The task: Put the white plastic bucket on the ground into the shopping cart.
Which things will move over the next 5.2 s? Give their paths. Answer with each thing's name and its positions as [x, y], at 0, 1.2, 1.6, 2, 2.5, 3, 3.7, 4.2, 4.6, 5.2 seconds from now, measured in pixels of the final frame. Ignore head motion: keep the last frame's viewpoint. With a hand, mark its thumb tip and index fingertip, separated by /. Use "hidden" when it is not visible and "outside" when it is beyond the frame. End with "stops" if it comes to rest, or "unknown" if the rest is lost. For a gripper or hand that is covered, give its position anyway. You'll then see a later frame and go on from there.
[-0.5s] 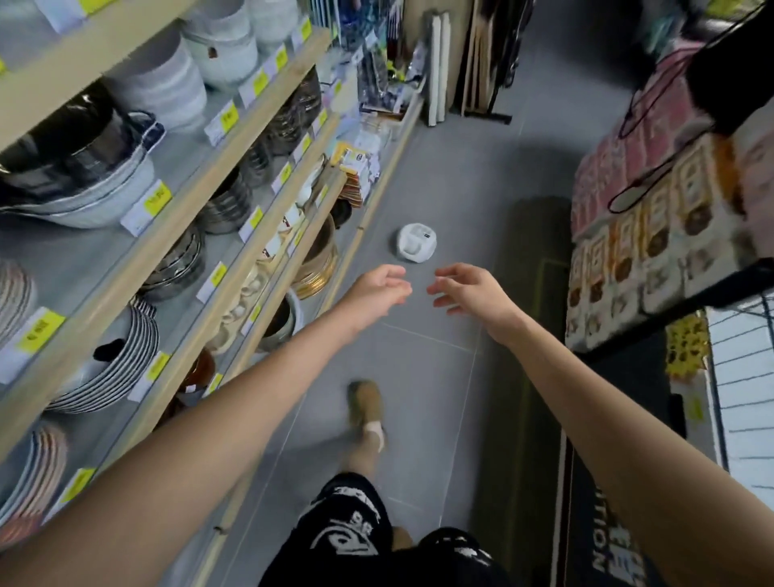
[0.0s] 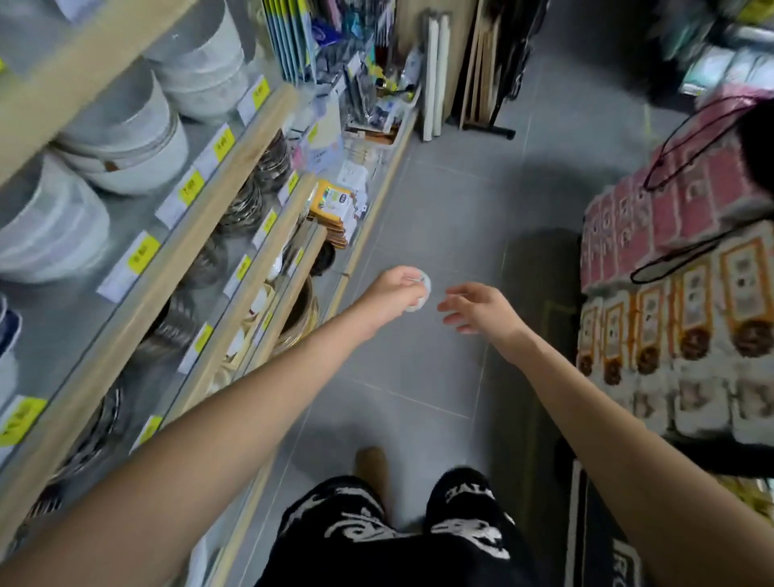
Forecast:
white plastic bucket: [417, 290] [417, 290] [417, 290] [409, 290] [411, 276] [424, 231] [364, 322] outside outside hidden
left hand: [424, 287]/[424, 274] [422, 220]/[412, 225] [407, 267]/[388, 275] [410, 279]/[385, 291] [411, 263]/[389, 273] [424, 216]/[389, 219] [370, 311]/[293, 369] outside unknown
right hand: [450, 299]/[444, 294] [434, 216]/[431, 218] [415, 271]/[418, 263] [410, 279]/[410, 269] [413, 264]/[414, 256] [431, 219]/[428, 206] [367, 300]/[325, 273] outside unknown

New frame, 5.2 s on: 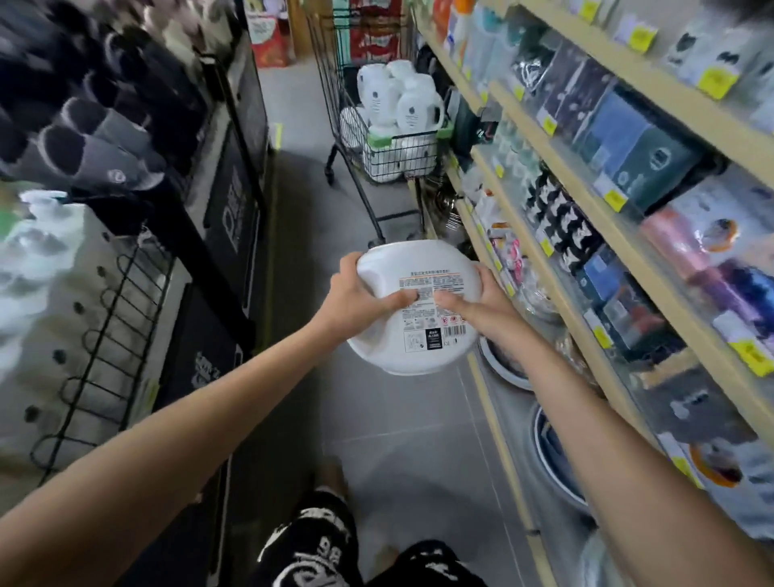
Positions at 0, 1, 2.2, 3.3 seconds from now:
white plastic bucket: [415, 306] [357, 116] [388, 100] [387, 96]
left hand: [413, 292]/[369, 254] [355, 98]/[337, 90] [372, 102]/[389, 93] [382, 93]/[393, 93]
right hand: [435, 296]/[457, 265] [367, 109]/[383, 103] [377, 103]/[407, 102] [387, 99]/[404, 103]

